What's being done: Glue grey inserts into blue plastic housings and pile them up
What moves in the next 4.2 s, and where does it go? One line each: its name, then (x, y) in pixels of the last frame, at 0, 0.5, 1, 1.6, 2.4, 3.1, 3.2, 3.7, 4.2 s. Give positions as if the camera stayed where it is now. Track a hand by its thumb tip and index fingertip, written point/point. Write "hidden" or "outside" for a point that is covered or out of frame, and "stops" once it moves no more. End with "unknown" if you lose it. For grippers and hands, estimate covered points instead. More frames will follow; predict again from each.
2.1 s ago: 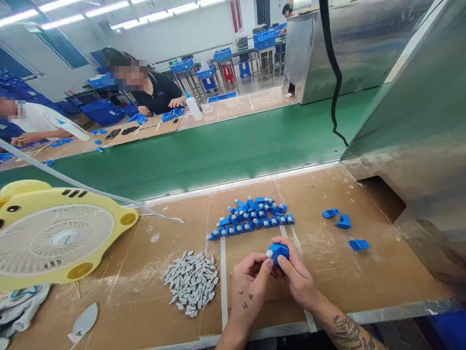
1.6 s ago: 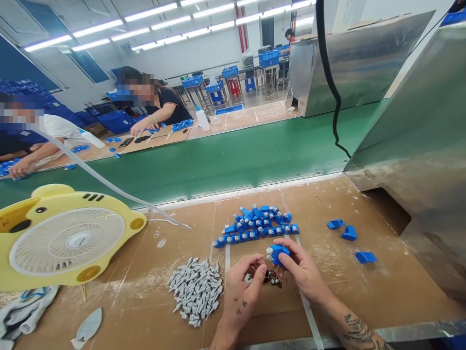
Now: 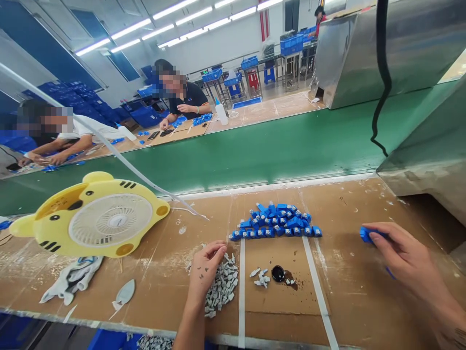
blue plastic housing: (367, 234) (329, 271) (320, 268) (323, 276) (319, 280) (306, 277) (306, 277) (240, 213) (246, 214)
small grey insert: hidden (223, 252) (262, 272) (269, 273) (277, 273) (296, 281) (296, 281) (233, 214) hidden
blue plastic housing: (391, 272) (391, 272) (391, 272) (391, 272) (391, 272) (391, 272) (391, 272) (391, 272) (391, 282)
left hand: (224, 246)/(226, 249) (228, 249)/(227, 250) (260, 267)/(261, 265) (267, 276)/(274, 279) (273, 272)/(276, 280) (289, 284)/(297, 288) (291, 283)/(299, 289) (233, 214)/(237, 219) (217, 241)/(221, 244)
right hand: (367, 232)/(358, 231) (321, 273)/(316, 269) (314, 269)/(305, 263) (314, 269)/(304, 273) (306, 265)/(308, 285) (298, 259)/(296, 282) (297, 260)/(295, 281) (379, 262)/(374, 256) (370, 272)/(369, 268)

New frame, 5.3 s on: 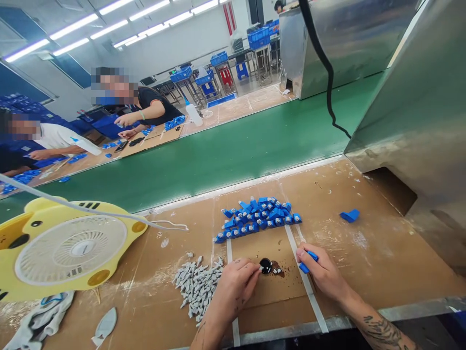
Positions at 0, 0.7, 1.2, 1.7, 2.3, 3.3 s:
blue plastic housing: (308, 262) (288, 254) (231, 208) (234, 207) (234, 207) hidden
small grey insert: (259, 268) (280, 262) (224, 211) hidden hidden hidden
blue plastic housing: (349, 216) (349, 216) (352, 219) (354, 222) (352, 221) (312, 256)
left hand: (256, 266)/(262, 273) (274, 266)/(283, 267) (222, 211)/(227, 213) (225, 210)/(229, 214) (202, 261)/(202, 266) (258, 266)/(262, 276)
right hand: (291, 248)/(301, 268) (277, 239)/(283, 256) (324, 218)/(324, 214) (339, 215)/(344, 218) (346, 223)/(341, 217) (300, 246)/(301, 260)

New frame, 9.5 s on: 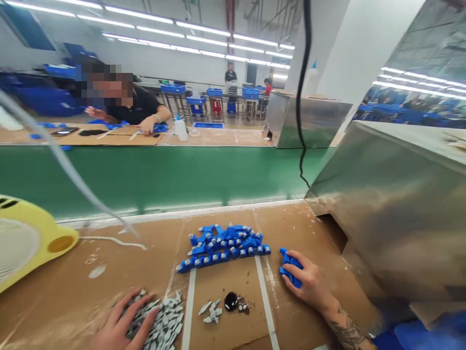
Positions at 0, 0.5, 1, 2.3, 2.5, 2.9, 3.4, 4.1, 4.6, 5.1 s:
handful of blue plastic housings: (292, 268) (290, 269) (302, 270) stops
blue plastic housing: hidden hidden (283, 244) (270, 293) (268, 295) (265, 286) (259, 293) (181, 251) (184, 252) (184, 252)
small grey insert: hidden hidden hidden (224, 308) (225, 309) (248, 304) (252, 301) (172, 255) hidden hidden
blue plastic housing: hidden hidden hidden hidden hidden hidden hidden hidden (286, 276) (271, 289)
left hand: (147, 308)/(149, 301) (170, 304)/(175, 300) (178, 302)/(186, 301) (219, 307)/(221, 323) (221, 306)/(221, 326) (240, 304)/(244, 310) (246, 305)/(253, 309) (171, 255)/(174, 261) (161, 270)/(164, 274) (174, 303)/(184, 305)
right hand: (284, 273)/(280, 273) (286, 269)/(285, 263) (284, 245)/(283, 247) (259, 289)/(252, 290) (258, 287)/(262, 306) (263, 267)/(256, 289) (256, 277)/(250, 299) (290, 277)/(283, 273) (289, 275)/(281, 276) (270, 292)/(259, 285)

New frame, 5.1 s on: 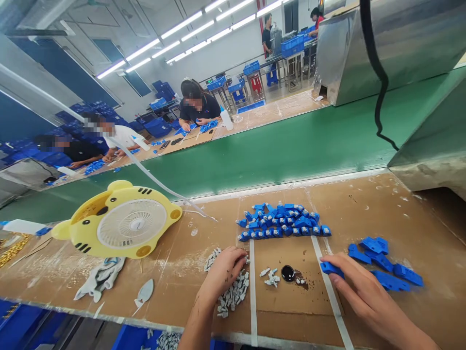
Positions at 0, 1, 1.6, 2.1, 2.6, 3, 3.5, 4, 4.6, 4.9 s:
blue plastic housing: (331, 269) (323, 273) (317, 268) (311, 267) (242, 203) hidden hidden hidden hidden hidden
small grey insert: hidden (281, 274) (298, 273) (301, 271) (236, 205) hidden hidden hidden hidden hidden
blue plastic housing: (359, 255) (359, 255) (359, 255) (359, 255) (359, 255) (352, 247) (337, 261) (333, 272) (338, 273) (332, 270)
small grey insert: hidden hidden hidden hidden hidden hidden hidden (272, 269) (283, 274) (289, 272)
left hand: (241, 259)/(248, 262) (278, 272)/(283, 282) (293, 272)/(297, 278) (300, 270)/(307, 277) (235, 206)/(239, 209) (232, 215)/(236, 218) (244, 265)/(249, 267) (274, 265)/(276, 269) (278, 273)/(283, 284) (284, 274)/(287, 276)
right hand: (330, 272)/(316, 262) (314, 261)/(317, 278) (311, 252)/(308, 271) (304, 251)/(304, 271) (362, 251)/(356, 252) (354, 249)/(350, 250) (331, 257)/(329, 262) (315, 260)/(324, 277) (320, 259)/(326, 277) (318, 254)/(319, 271)

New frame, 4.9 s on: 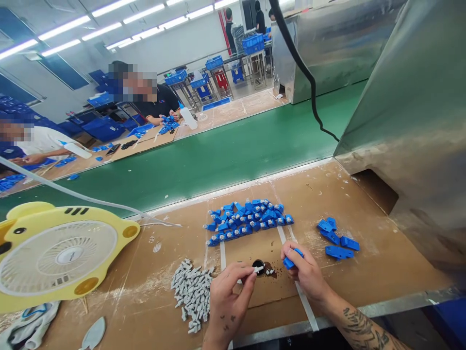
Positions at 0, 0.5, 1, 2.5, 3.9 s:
blue plastic housing: (293, 258) (279, 262) (229, 231) hidden hidden
small grey insert: (257, 269) (270, 270) hidden hidden hidden
blue plastic housing: hidden hidden hidden (318, 238) (285, 271)
small grey insert: hidden hidden hidden (249, 272) (274, 278)
left hand: (252, 272)/(256, 273) (264, 274)/(271, 277) (220, 238)/(225, 239) (248, 269)/(250, 274) (271, 281)/(275, 284)
right hand: (280, 246)/(284, 260) (266, 250)/(274, 264) (276, 255)/(274, 254) (321, 232)/(310, 221) (272, 253)/(278, 270)

